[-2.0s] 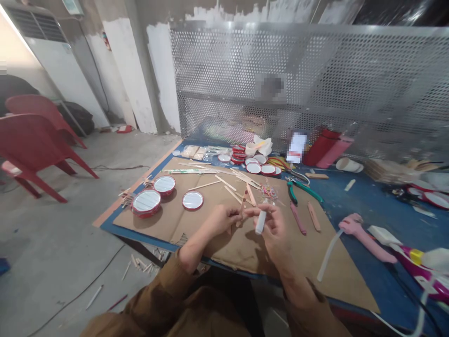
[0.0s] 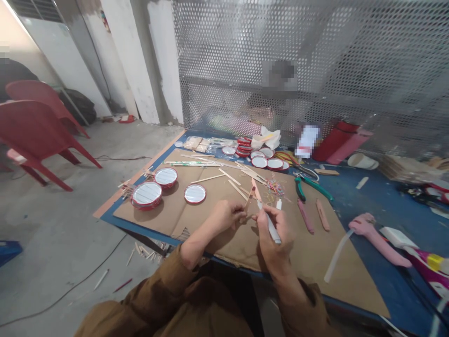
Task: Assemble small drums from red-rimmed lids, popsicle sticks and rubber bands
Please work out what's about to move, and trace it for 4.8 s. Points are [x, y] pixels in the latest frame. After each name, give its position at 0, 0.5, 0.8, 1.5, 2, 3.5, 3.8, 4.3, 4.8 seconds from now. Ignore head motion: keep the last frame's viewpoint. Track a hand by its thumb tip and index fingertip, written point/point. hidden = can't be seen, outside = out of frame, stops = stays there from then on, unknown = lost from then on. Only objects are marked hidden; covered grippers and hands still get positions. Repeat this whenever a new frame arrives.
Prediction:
grey marker pen: [270, 224] [263, 224] [262, 223] [262, 222] [261, 225] [257, 225] [256, 225] stops
right hand: [260, 213]/[260, 208] [253, 214]/[254, 208] [253, 213]/[253, 208] [254, 213]/[253, 209] [252, 215]/[252, 210] [253, 214]/[249, 212] stops

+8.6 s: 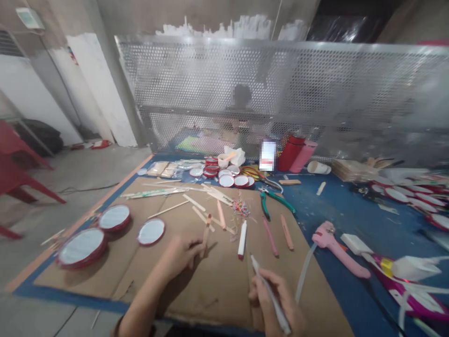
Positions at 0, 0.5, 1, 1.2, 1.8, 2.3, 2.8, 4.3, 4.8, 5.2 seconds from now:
grey marker pen: hidden [243, 283] [227, 283] [221, 283] [223, 275] stops

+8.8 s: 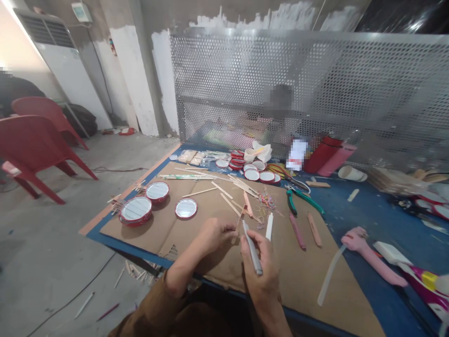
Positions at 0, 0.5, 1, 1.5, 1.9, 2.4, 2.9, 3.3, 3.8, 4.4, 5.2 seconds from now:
grey marker pen: [253, 249] [253, 250] [253, 251] [252, 250] [252, 250] [252, 250] [252, 251] [313, 220] [258, 247] [260, 259] [256, 255]
right hand: [245, 242]/[246, 234] [245, 241]/[245, 235] [244, 242]/[245, 234] [244, 242]/[245, 235] [243, 242]/[244, 235] [244, 242]/[245, 235] [245, 243]/[245, 236] [299, 209]/[298, 203] [251, 240]/[248, 229] [254, 247]/[253, 237] [249, 246]/[247, 240]

